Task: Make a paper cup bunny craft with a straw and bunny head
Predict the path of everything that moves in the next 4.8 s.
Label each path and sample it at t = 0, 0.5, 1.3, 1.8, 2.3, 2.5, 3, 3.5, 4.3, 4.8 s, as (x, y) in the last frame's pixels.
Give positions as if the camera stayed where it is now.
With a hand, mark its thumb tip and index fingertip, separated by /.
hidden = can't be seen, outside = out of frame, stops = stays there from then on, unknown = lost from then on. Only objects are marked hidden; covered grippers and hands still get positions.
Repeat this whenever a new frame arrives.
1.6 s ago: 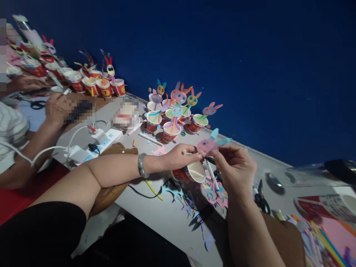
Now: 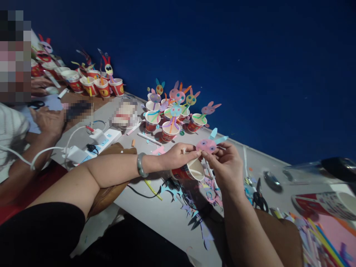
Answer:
red paper cup with straw: (189, 171) (188, 172) (189, 173) (189, 174) (189, 173) (189, 173) (185, 145) (184, 139) (183, 139) (183, 142)
pink paper bunny head with blue ears: (207, 146) (208, 149) (208, 150) (209, 149) (209, 150) (209, 150) (193, 118) (189, 111) (189, 109) (190, 114)
left hand: (205, 152)/(200, 160) (205, 155)/(200, 162) (205, 157)/(201, 163) (206, 159)/(200, 163) (205, 157)/(201, 162) (206, 159)/(201, 162) (195, 124)/(190, 133) (191, 117)/(191, 125) (191, 116)/(190, 124) (192, 121)/(188, 130)
right hand: (202, 152)/(216, 145) (200, 152)/(212, 146) (202, 153)/(214, 144) (202, 153)/(213, 143) (203, 151)/(214, 144) (204, 151)/(212, 144) (234, 151)/(244, 142) (174, 171)/(170, 171) (174, 169)/(172, 168) (195, 180)/(195, 183)

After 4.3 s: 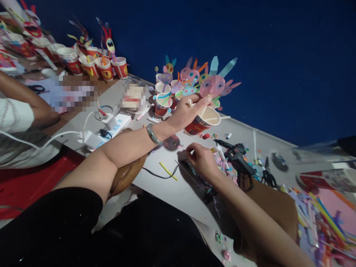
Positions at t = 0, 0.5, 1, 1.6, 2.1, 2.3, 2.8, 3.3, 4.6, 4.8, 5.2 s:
right hand: (189, 152)/(186, 152) (208, 163)/(208, 166) (212, 168)/(209, 168) (184, 148)/(182, 147) (181, 147)/(180, 148) (182, 147)/(181, 147) (182, 147)/(182, 148) (194, 151)/(192, 152) (186, 188)/(181, 173) (194, 187)/(193, 170) (203, 187)/(204, 173)

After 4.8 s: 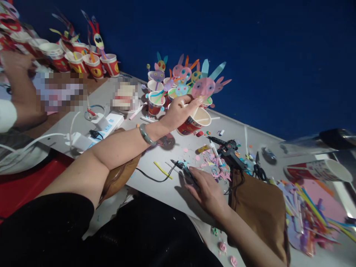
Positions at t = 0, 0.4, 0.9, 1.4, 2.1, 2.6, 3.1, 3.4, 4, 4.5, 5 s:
black hot glue gun: (230, 152) (230, 152) (230, 152) (230, 152) (230, 152) (230, 152) (230, 152) (230, 152) (231, 152) (250, 150) (221, 164)
small yellow tube: (202, 150) (202, 150) (202, 150) (202, 149) (189, 138) (189, 138) hidden hidden hidden hidden hidden
right hand: (188, 184)/(187, 168) (197, 184)/(197, 170) (199, 180)/(201, 163) (201, 165)/(205, 153) (203, 145)/(206, 140) (183, 130)/(184, 132) unknown

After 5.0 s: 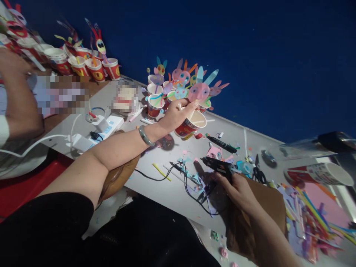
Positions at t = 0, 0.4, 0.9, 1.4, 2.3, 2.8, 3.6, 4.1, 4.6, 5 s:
red paper cup with straw: (191, 124) (191, 124) (191, 124) (191, 124) (191, 124) (191, 125) (189, 139) (189, 150) (188, 152) (189, 148)
pink paper bunny head with blue ears: (199, 93) (199, 93) (200, 93) (199, 93) (200, 93) (200, 94) (212, 113) (215, 129) (217, 134) (217, 128)
black hot glue gun: (219, 166) (215, 166) (212, 166) (211, 166) (214, 167) (215, 166) (227, 164) (248, 166) (240, 164) (256, 164)
left hand: (204, 99)/(196, 111) (204, 98)/(197, 110) (203, 99)/(198, 108) (204, 99)/(198, 111) (204, 100)/(196, 112) (203, 101)/(197, 111) (212, 121)/(205, 130) (211, 137)/(209, 143) (213, 141)/(210, 146) (213, 136)/(209, 142)
right hand: (216, 173)/(221, 182) (213, 173)/(221, 183) (211, 172)/(222, 184) (210, 172)/(222, 184) (212, 174)/(221, 184) (212, 174)/(219, 184) (222, 171)/(220, 181) (237, 174)/(230, 175) (231, 172)/(224, 173) (242, 170)/(237, 177)

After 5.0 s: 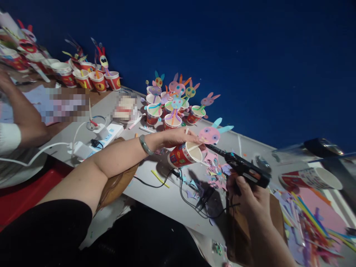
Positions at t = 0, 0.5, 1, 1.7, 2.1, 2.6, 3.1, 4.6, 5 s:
red paper cup with straw: (185, 154) (185, 152) (187, 155) (187, 156) (188, 154) (189, 154) (189, 151) (188, 148) (188, 147)
pink paper bunny head with blue ears: (210, 136) (208, 132) (209, 134) (211, 135) (211, 131) (210, 129) (208, 126) (205, 122) (204, 121)
black hot glue gun: (247, 169) (225, 157) (222, 155) stops
left hand: (206, 143)/(204, 149) (204, 139)/(204, 145) (207, 141)/(206, 147) (209, 142)/(207, 147) (209, 137)/(207, 143) (211, 136)/(206, 144) (211, 133)/(205, 141) (206, 129)/(201, 138) (204, 128)/(200, 137)
right hand: (236, 175)/(232, 182) (222, 165)/(227, 158) (222, 159)/(223, 155) (208, 156)/(207, 156) (223, 148)/(224, 150) (224, 145)/(220, 146) (243, 150)/(240, 150) (210, 153)/(214, 156) (209, 151)/(214, 150)

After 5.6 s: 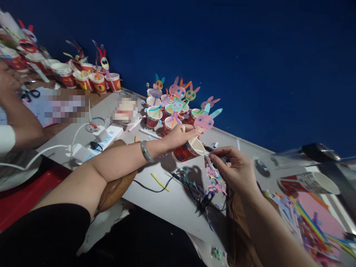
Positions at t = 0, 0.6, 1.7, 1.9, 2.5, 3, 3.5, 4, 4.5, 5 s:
red paper cup with straw: (189, 150) (189, 151) (190, 148) (190, 148) (188, 144) (188, 141) stops
pink paper bunny head with blue ears: (204, 123) (203, 123) (201, 119) (201, 119) (197, 115) (195, 112) stops
black hot glue gun: (224, 159) (224, 159) (224, 159) (224, 159) (224, 159) (224, 159) (224, 159) (220, 161) (231, 157) (193, 165)
left hand: (205, 130)/(201, 137) (204, 130)/(203, 136) (202, 125)/(202, 132) (203, 125)/(202, 132) (199, 120)/(198, 129) (197, 117)/(196, 124) stops
right hand: (209, 154)/(213, 154) (210, 152)/(217, 142) (208, 148)/(208, 149) (208, 148)/(208, 150) (236, 154)/(236, 144) (238, 169)/(239, 167) (240, 165)/(243, 159) (223, 170)/(230, 156) (233, 166)/(239, 158) (199, 172)/(205, 179)

